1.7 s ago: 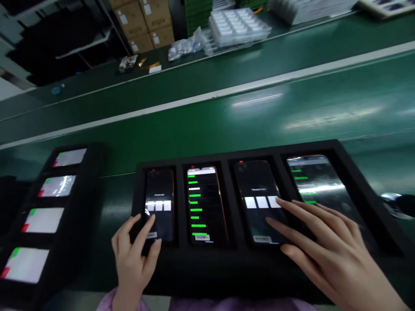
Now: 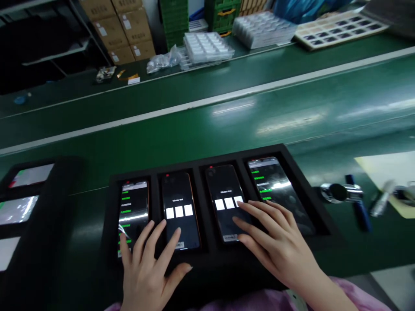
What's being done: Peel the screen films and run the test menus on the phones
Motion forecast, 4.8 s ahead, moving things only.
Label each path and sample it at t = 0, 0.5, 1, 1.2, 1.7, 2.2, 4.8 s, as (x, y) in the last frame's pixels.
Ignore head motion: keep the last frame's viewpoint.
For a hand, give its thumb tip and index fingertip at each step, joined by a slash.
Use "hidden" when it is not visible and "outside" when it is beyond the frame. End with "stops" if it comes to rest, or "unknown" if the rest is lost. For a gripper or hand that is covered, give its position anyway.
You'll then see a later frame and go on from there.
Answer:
left hand: (181, 256)/(178, 231) (181, 255)/(181, 230) (180, 254)/(179, 232) (180, 254)/(182, 231) (183, 256)/(179, 232) (165, 265)/(137, 217) (117, 188)/(115, 181)
right hand: (241, 229)/(234, 220) (253, 220)/(245, 204) (317, 237)/(295, 218) (311, 250)/(283, 226) (240, 241)/(231, 219) (191, 262)/(188, 238) (163, 178)/(181, 176)

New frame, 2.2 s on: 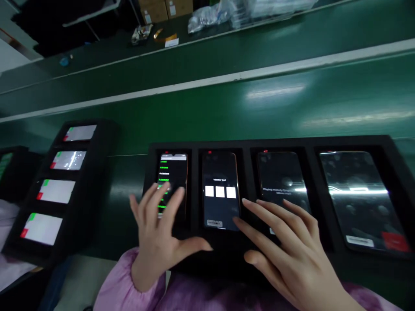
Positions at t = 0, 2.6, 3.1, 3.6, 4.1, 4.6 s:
smartphone with orange edges: (172, 187) (169, 184) outside (153, 178) (167, 187) (167, 187)
smartphone with orange edges: (220, 191) (213, 186) (213, 183) (212, 179) (208, 188) (208, 188)
left hand: (208, 239)/(182, 188) (163, 155)/(157, 149) outside (135, 152)/(136, 138) (170, 186)/(174, 173) (205, 150)/(196, 151)
right hand: (243, 245)/(235, 220) (207, 154)/(224, 156) unknown

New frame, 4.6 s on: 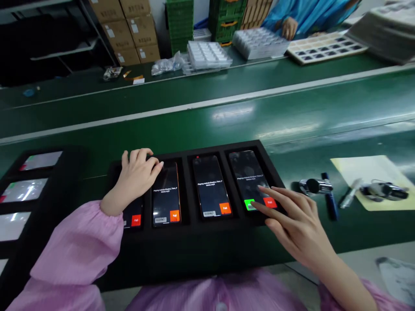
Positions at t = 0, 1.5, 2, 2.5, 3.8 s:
left hand: (161, 163)/(157, 165) (151, 242)/(148, 218) (112, 243)/(113, 223) (135, 182)/(141, 182) (123, 192)/(125, 181)

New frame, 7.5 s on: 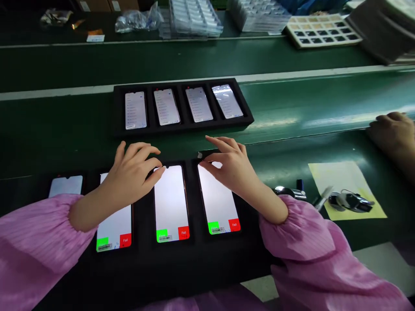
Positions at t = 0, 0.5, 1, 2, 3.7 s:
clear screen film: hidden hidden (183, 234) (187, 166) (111, 236)
left hand: (161, 166)/(159, 169) (215, 263)/(224, 273) (133, 236)/(153, 238) (119, 171)/(117, 174) (50, 225)/(68, 225)
right hand: (201, 160)/(205, 164) (244, 259)/(235, 273) unknown

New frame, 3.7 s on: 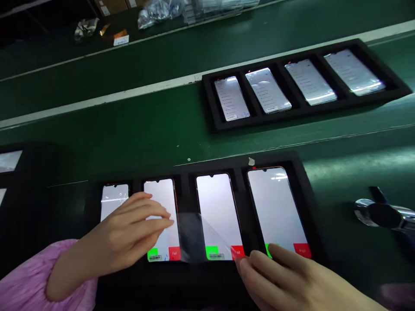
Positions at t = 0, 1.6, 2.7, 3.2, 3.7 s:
clear screen film: (204, 238) (136, 251) hidden hidden (150, 211)
left hand: (153, 222)/(170, 225) (89, 246)/(105, 252) (107, 187)/(111, 181) (106, 186)/(109, 183) (109, 183)/(107, 181)
right hand: (253, 274)/(248, 279) (182, 291)/(176, 278) unknown

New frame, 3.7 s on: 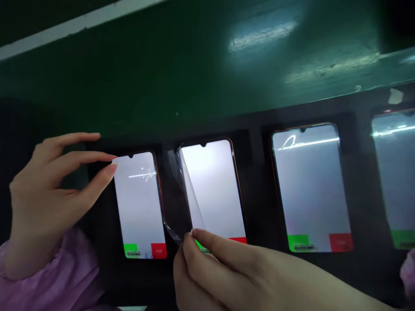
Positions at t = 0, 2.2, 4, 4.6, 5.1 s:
clear screen film: (182, 197) (198, 185) hidden hidden hidden
blue marker pen: hidden hidden hidden (300, 255) (329, 286)
left hand: (114, 161)/(109, 158) (165, 272)/(183, 250) outside unknown
right hand: (191, 289)/(170, 268) (244, 196)/(208, 159) unknown

